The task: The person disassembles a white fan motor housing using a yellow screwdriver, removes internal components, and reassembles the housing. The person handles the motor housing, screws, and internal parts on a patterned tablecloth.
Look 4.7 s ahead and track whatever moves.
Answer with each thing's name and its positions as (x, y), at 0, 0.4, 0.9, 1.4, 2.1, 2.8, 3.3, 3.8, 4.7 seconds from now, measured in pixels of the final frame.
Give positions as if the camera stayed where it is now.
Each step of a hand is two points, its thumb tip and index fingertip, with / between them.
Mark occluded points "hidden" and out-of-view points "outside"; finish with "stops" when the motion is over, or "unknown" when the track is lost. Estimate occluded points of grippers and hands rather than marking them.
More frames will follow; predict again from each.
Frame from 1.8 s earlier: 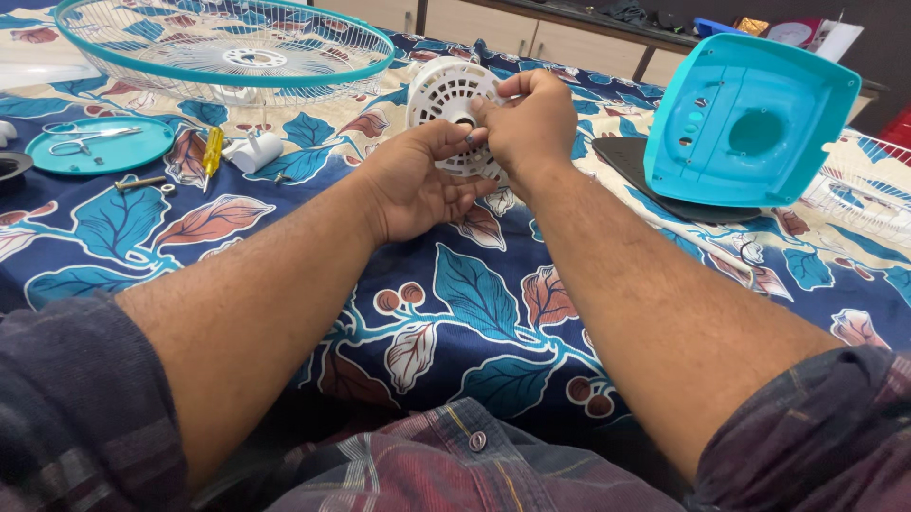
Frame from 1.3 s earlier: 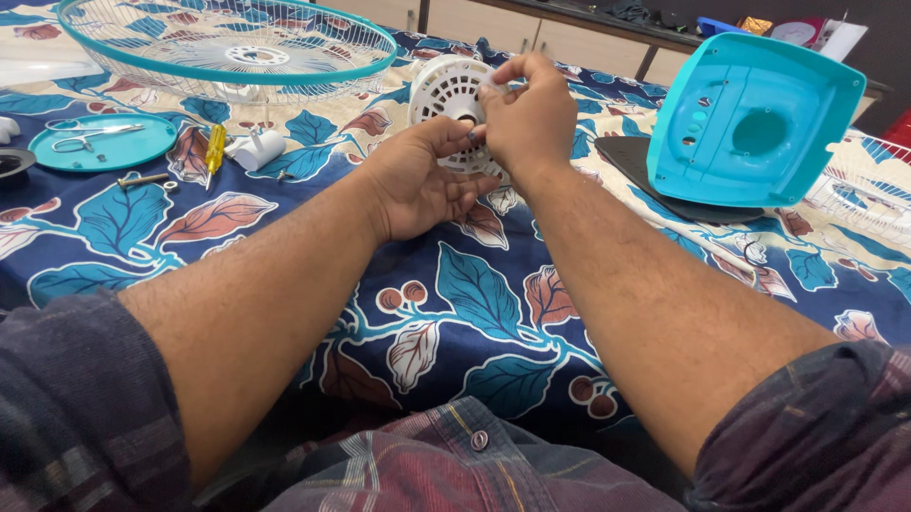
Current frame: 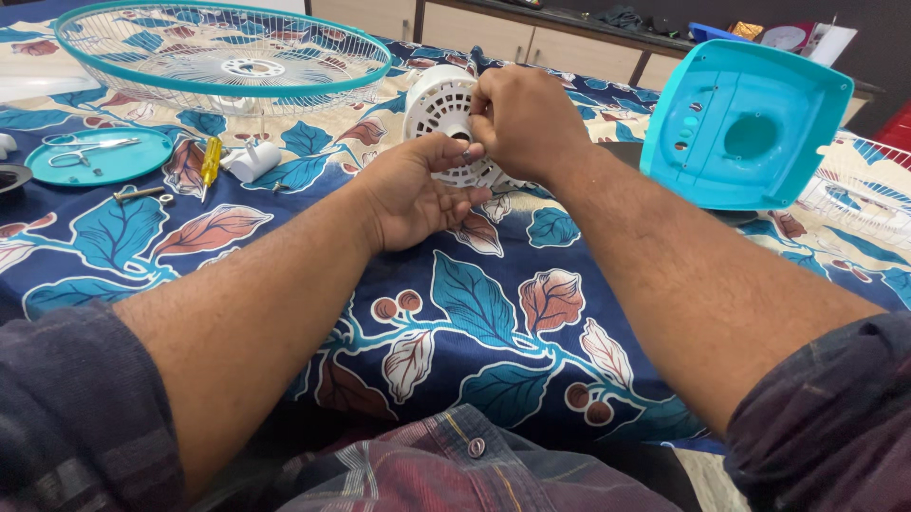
left hand: (460, 145)/(481, 153) (462, 141)/(480, 149) (454, 130)/(477, 139) (449, 127)/(472, 130) (456, 133)/(476, 137) (454, 130)/(474, 134) (451, 129)/(472, 135) (452, 130)/(474, 136) (454, 137)/(472, 141)
right hand: (474, 122)/(484, 116) (487, 127)/(497, 128) (463, 99)/(463, 94) (467, 103)/(471, 98) (461, 108)/(467, 102) (457, 103)/(469, 104) (458, 103)/(463, 103) (456, 100)/(470, 98) (455, 113)/(492, 94)

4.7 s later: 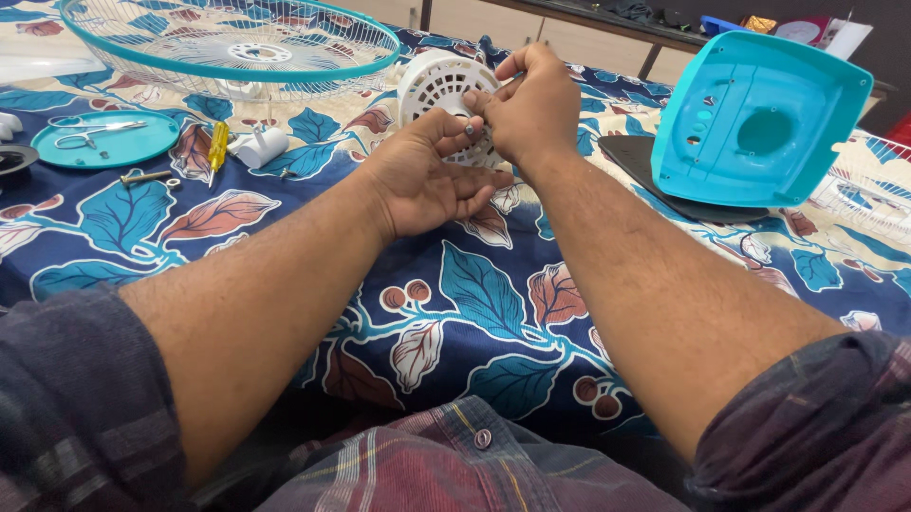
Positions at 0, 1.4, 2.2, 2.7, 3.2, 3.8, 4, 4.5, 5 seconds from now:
yellow screwdriver: (218, 151) (218, 151) (218, 151) (218, 151) (210, 140) (202, 130) (211, 101) (342, 76) (364, 88)
left hand: (465, 124)/(483, 128) (465, 123)/(481, 128) (457, 145)/(473, 159) (451, 153)/(462, 181) (247, 158)/(230, 139) (204, 154)/(176, 127) (187, 109)/(186, 97) (323, 82)/(362, 124) (404, 106)/(396, 144)
right hand: (465, 100)/(504, 81) (469, 95)/(484, 59) (512, 120)/(526, 88) (559, 174)/(563, 175) (534, 190)/(541, 190) (534, 178)/(544, 176) (499, 179)/(510, 165) (461, 163)/(480, 154) (477, 163)/(489, 163)

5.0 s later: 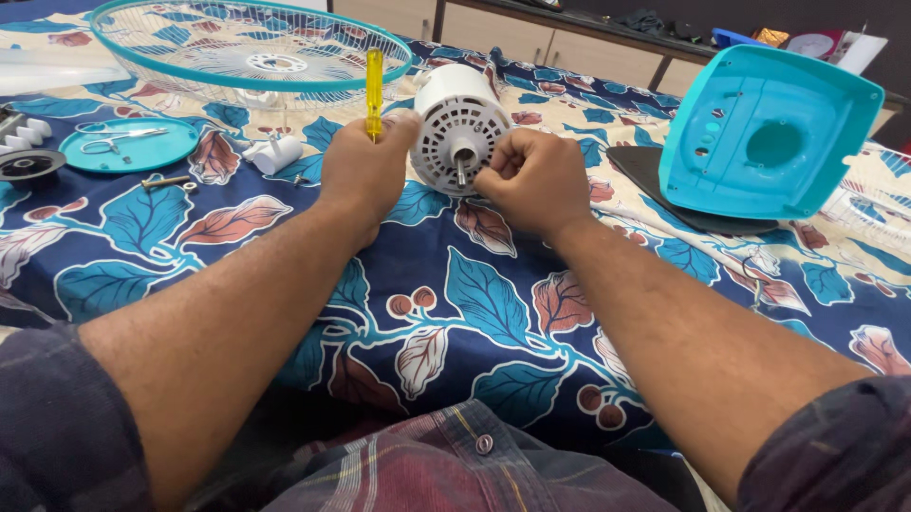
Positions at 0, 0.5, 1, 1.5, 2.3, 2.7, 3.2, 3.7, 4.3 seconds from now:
yellow screwdriver: (374, 100) (393, 95) (359, 104) (364, 106) (325, 72) (208, 100) (169, 103) (219, 118) (225, 95)
left hand: (412, 116)/(405, 152) (442, 145)/(406, 149) (417, 140)/(386, 143) (419, 144)/(387, 145) (370, 145)/(335, 133) (257, 174)/(218, 175) (226, 170)/(195, 187) (224, 201)/(209, 180) (246, 173)/(209, 160)
right hand: (484, 172)/(496, 171) (451, 167)/(463, 163) (479, 137)/(478, 128) (471, 135)/(480, 132) (502, 192)/(509, 187) (501, 197)/(498, 197) (509, 191)/(505, 193) (503, 193)/(500, 194) (501, 192)/(497, 193)

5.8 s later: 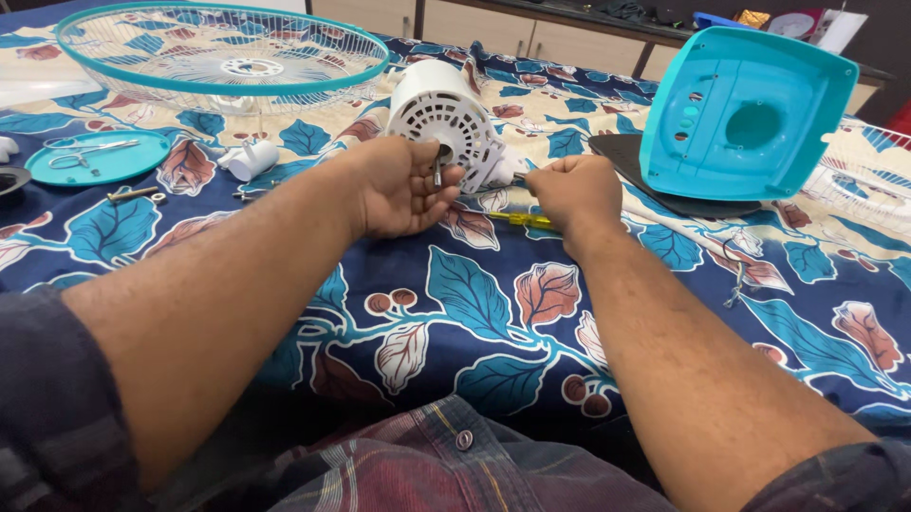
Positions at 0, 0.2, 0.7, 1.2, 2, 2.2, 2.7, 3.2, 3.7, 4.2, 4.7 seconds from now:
left hand: (434, 147)/(447, 164) (437, 152)/(453, 159) (437, 126)/(465, 134) (447, 139)/(450, 152) (439, 127)/(424, 153) (444, 138)/(458, 161) (443, 154)/(454, 168) (460, 140)/(462, 164) (454, 141)/(461, 164) stops
right hand: (533, 181)/(536, 188) (558, 152)/(555, 160) (583, 102)/(558, 121) (487, 148)/(506, 111) (458, 170)/(480, 102) (460, 161)/(495, 111) (467, 165)/(459, 91) (460, 163)/(466, 87) (457, 160)/(475, 83) (507, 135)/(501, 82) (504, 179)/(496, 158)

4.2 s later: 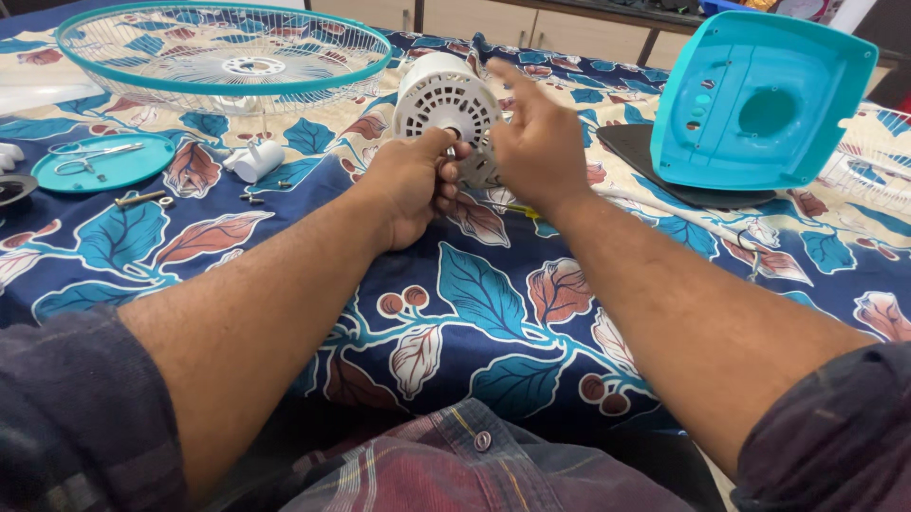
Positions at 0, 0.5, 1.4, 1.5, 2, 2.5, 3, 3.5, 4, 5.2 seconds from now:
yellow screwdriver: (524, 210) hidden hidden hidden hidden hidden hidden hidden hidden (538, 178)
right hand: (508, 131)/(502, 77) (506, 176)/(497, 155) (492, 154)/(480, 156) (491, 155)/(484, 154) (486, 141)/(484, 142) (462, 112)/(468, 108) (453, 116)/(460, 114) (454, 114)/(461, 126) (454, 115)/(471, 126) (549, 200)/(548, 197)

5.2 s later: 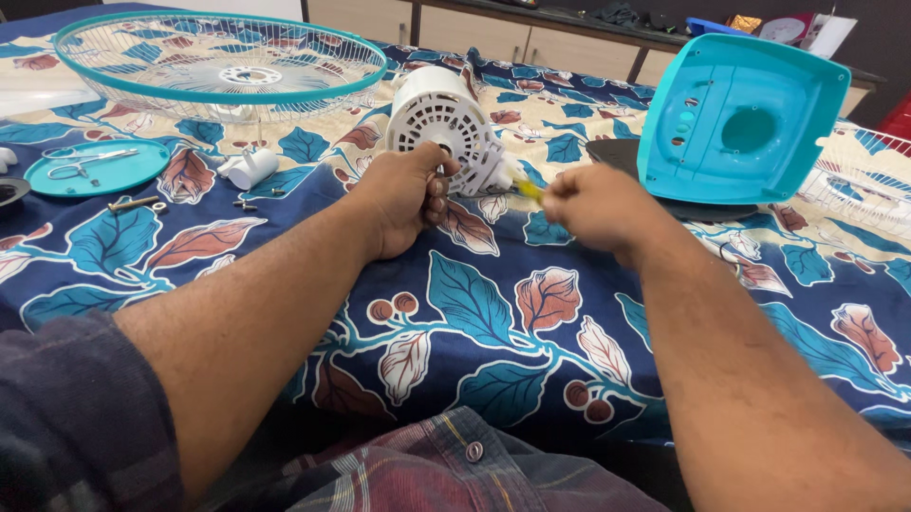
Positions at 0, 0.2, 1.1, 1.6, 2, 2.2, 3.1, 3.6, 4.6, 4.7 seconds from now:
yellow screwdriver: (530, 189) (515, 164) (468, 191) (471, 183) (473, 159) (476, 172) (479, 174) stops
right hand: (541, 210)/(540, 207) (512, 171)/(507, 180) (473, 188)/(462, 205) (483, 178)/(478, 156) (469, 164)/(468, 175) (478, 161)/(469, 184) (481, 147)/(470, 164) (480, 152)/(471, 166) (472, 137)/(473, 149) (468, 143)/(469, 152)

